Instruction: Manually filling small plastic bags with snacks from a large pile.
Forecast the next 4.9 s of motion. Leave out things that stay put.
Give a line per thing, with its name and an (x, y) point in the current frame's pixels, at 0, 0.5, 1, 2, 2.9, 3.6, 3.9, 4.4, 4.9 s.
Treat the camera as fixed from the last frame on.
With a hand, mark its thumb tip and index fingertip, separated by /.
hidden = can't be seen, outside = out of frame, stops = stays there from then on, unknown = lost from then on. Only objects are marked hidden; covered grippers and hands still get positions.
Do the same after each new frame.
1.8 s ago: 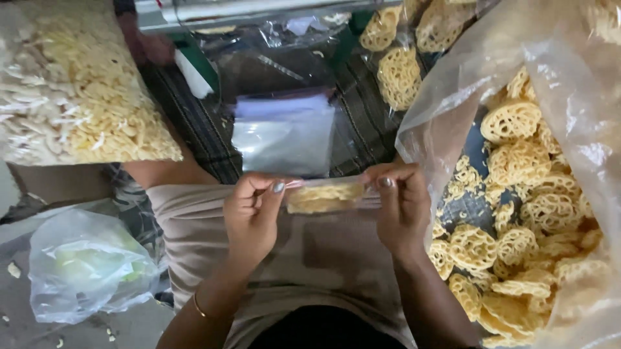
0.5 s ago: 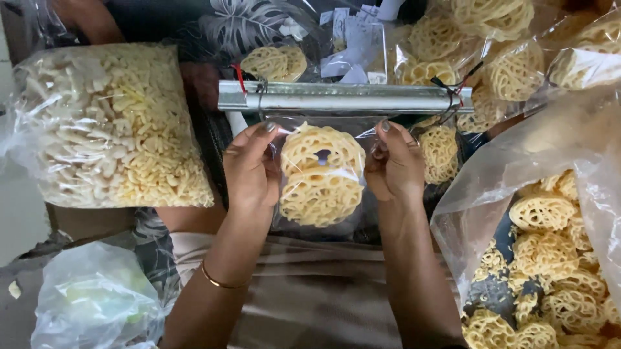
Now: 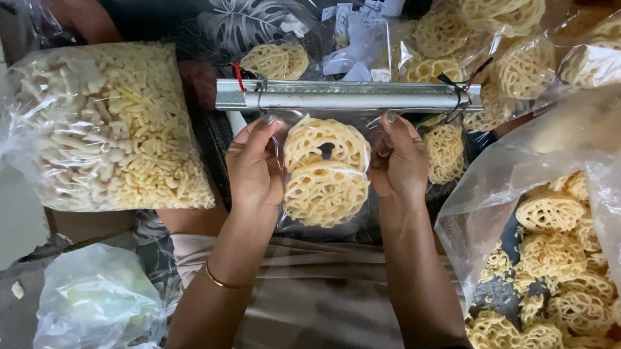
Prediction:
small clear bag of crackers: (326, 172) (326, 173) (395, 270) hidden hidden hidden hidden hidden hidden
small clear plastic bag: hidden hidden hidden (338, 217) (447, 335) outside outside outside outside
round yellow lattice cracker: (493, 332) (493, 332) (493, 332) (493, 332) (493, 332) (493, 332) (489, 324) (538, 316) (455, 325)
left hand: (270, 121)/(271, 124) (272, 123)/(271, 125) (362, 249)/(375, 263) (363, 231)/(360, 225) (406, 339)/(428, 274) outside outside outside outside
right hand: (389, 116)/(388, 123) (389, 121)/(389, 128) (396, 262)/(414, 239) outside (474, 321)/(488, 316) outside outside outside outside

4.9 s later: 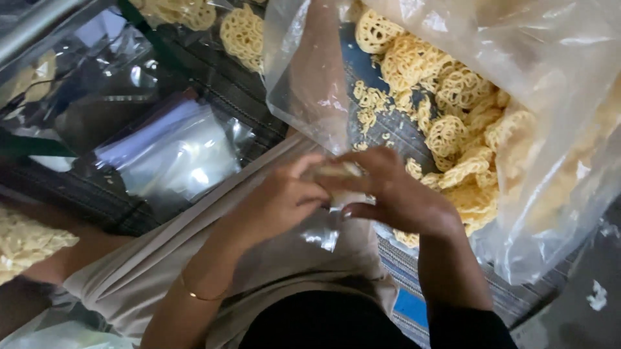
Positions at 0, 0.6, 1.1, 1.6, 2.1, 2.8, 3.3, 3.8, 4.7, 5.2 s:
small clear plastic bag: (315, 213) (205, 122) (246, 192) (240, 218) (237, 222) (245, 213) (156, 198) (108, 183) (37, 155) (32, 152)
round yellow lattice cracker: (338, 179) (245, 117) (281, 172) (272, 226) (274, 238) (278, 232) (229, 197) (201, 188) (152, 172) (151, 170)
round yellow lattice cracker: (383, 181) (386, 176) (273, 99) (234, 192) (238, 202) (238, 211) (139, 199) (86, 183) (5, 151) outside
left hand: (321, 206)/(327, 200) (193, 132)/(198, 122) (239, 207)/(252, 201) (235, 203)/(237, 195) (230, 212)/(236, 206) (214, 189)/(218, 179) (104, 205)/(109, 202) (60, 216)/(36, 203) outside outside
right hand: (344, 204)/(329, 176) (385, 181)/(398, 148) (341, 90)/(389, 47) (230, 166)/(217, 150) (251, 178)/(233, 178) (270, 168)/(266, 163) (202, 134)/(203, 141) (165, 146)/(149, 145) (38, 58)/(54, 68) (32, 55)/(54, 71)

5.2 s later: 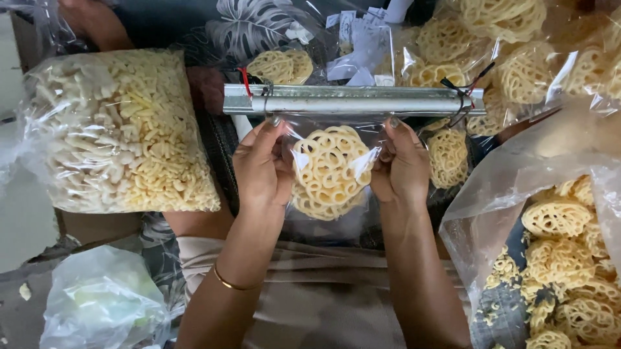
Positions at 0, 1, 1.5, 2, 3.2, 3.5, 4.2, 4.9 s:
small clear plastic bag: (332, 171) (394, 318) (473, 340) hidden hidden hidden hidden hidden
small clear plastic bag: hidden hidden hidden (324, 218) outside outside outside outside
round yellow lattice cracker: (328, 202) (409, 310) outside hidden hidden hidden hidden hidden
round yellow lattice cracker: (332, 163) (393, 314) (480, 324) hidden hidden hidden hidden hidden
round yellow lattice cracker: (557, 218) (557, 218) (557, 218) (557, 218) (557, 218) (557, 218) (557, 218) (595, 254)
left hand: (275, 121)/(277, 121) (343, 298)/(341, 299) outside/(455, 287) (339, 227)/(334, 218) (459, 313)/(460, 320) outside/(448, 339) outside outside/(408, 348)
right hand: (390, 121)/(391, 137) (486, 252)/(498, 244) (495, 342)/(522, 301) (576, 341)/(558, 293) outside outside (542, 292)/(566, 285) (592, 276)/(620, 268)

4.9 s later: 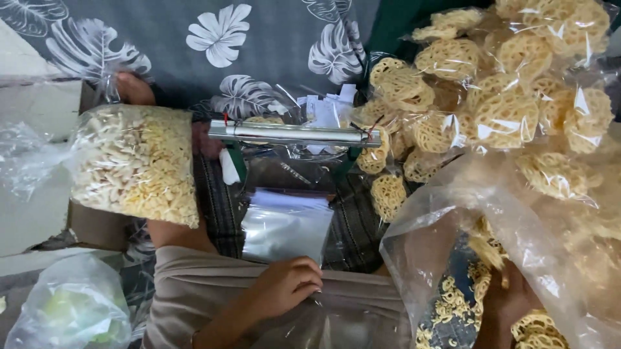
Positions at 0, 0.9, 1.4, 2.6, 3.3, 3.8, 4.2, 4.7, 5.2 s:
small clear plastic bag: (344, 315) (381, 323) (361, 326) (401, 270) (318, 323) (340, 300) (319, 277) (300, 231) (274, 190)
round yellow lattice cracker: (487, 247) (419, 276) (363, 323) (405, 266) (307, 339) (336, 305) (316, 283) (287, 240) (267, 208)
round yellow lattice cracker: hidden hidden (497, 277) (443, 246) (325, 316) (340, 297) (320, 274) (300, 230) (277, 184)
left hand: (316, 288)/(317, 290) (370, 295)/(375, 289) (345, 295)/(349, 295) (391, 273)/(394, 275) (325, 285)/(325, 258) (324, 288)/(326, 283) (289, 254)/(281, 257) (264, 219)/(276, 212) (245, 153)/(245, 155)
right hand: (492, 268)/(508, 257) (429, 290)/(437, 265) (459, 275)/(476, 261) (472, 273)/(483, 255) (381, 290)/(375, 281) (374, 304)/(370, 304) (371, 259)/(370, 264) (339, 237)/(335, 234) (321, 161)/(318, 168)

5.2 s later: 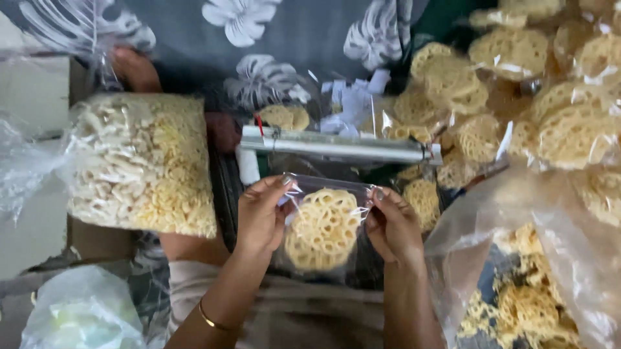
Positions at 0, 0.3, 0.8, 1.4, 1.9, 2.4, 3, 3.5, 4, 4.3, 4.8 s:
small clear plastic bag: (324, 225) (317, 200) (319, 195) (319, 196) (324, 235) (385, 315) hidden hidden hidden hidden hidden
small clear plastic bag: hidden hidden hidden hidden hidden hidden (319, 252) (373, 299) outside outside outside
round yellow lattice cracker: (318, 250) (313, 224) (314, 219) (314, 221) (335, 276) outside hidden hidden hidden hidden hidden
round yellow lattice cracker: (328, 218) (319, 193) (322, 188) (321, 188) (323, 231) (389, 312) hidden hidden hidden hidden hidden
left hand: (291, 181)/(290, 181) (277, 159)/(279, 161) (281, 155)/(283, 157) (278, 156)/(280, 157) (316, 257)/(317, 262) outside/(354, 266) (325, 258)/(318, 252) (361, 300)/(364, 280) (410, 329)/(408, 325) outside outside
right hand: (379, 191)/(375, 197) (366, 166)/(364, 172) (366, 158)/(367, 165) (366, 157)/(364, 164) (336, 253)/(330, 255) (384, 337)/(402, 287) (560, 311)/(575, 242) (403, 316)/(418, 278) outside outside (518, 328)/(562, 331)

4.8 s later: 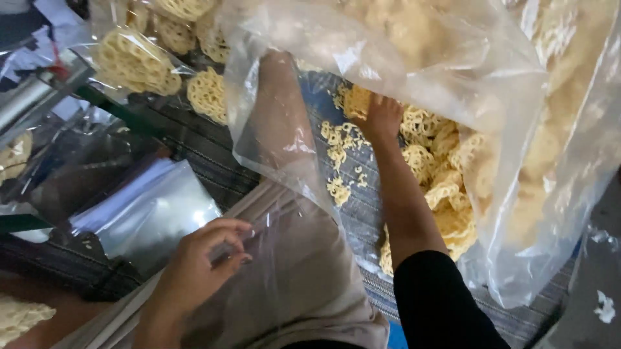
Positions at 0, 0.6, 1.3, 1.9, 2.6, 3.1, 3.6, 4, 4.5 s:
small clear plastic bag: (277, 267) (207, 210) (186, 202) (130, 205) (102, 259) (149, 313) (208, 318) (205, 294) (172, 291)
round yellow lattice cracker: (362, 102) (281, 117) (197, 204) (168, 204) (138, 231) (211, 287) (244, 330) (232, 306) (206, 287)
round yellow lattice cracker: hidden (328, 100) (328, 100) (344, 102) (5, 335) outside outside (137, 319) outside
left hand: (242, 258)/(236, 253) (180, 208)/(197, 204) (185, 238)/(184, 228) (128, 243)/(127, 231) (138, 260)/(140, 265) (154, 322)/(152, 325) (204, 323)/(179, 258) (218, 296)/(196, 254) (138, 308)/(134, 266)
right hand: (351, 113)/(374, 84) (276, 127)/(307, 86) (300, 137)/(292, 120) (356, 101)/(367, 74) (175, 240)/(139, 194) (150, 292)/(142, 290) (185, 275)/(198, 271) (214, 267)/(206, 261) (208, 245)/(202, 248)

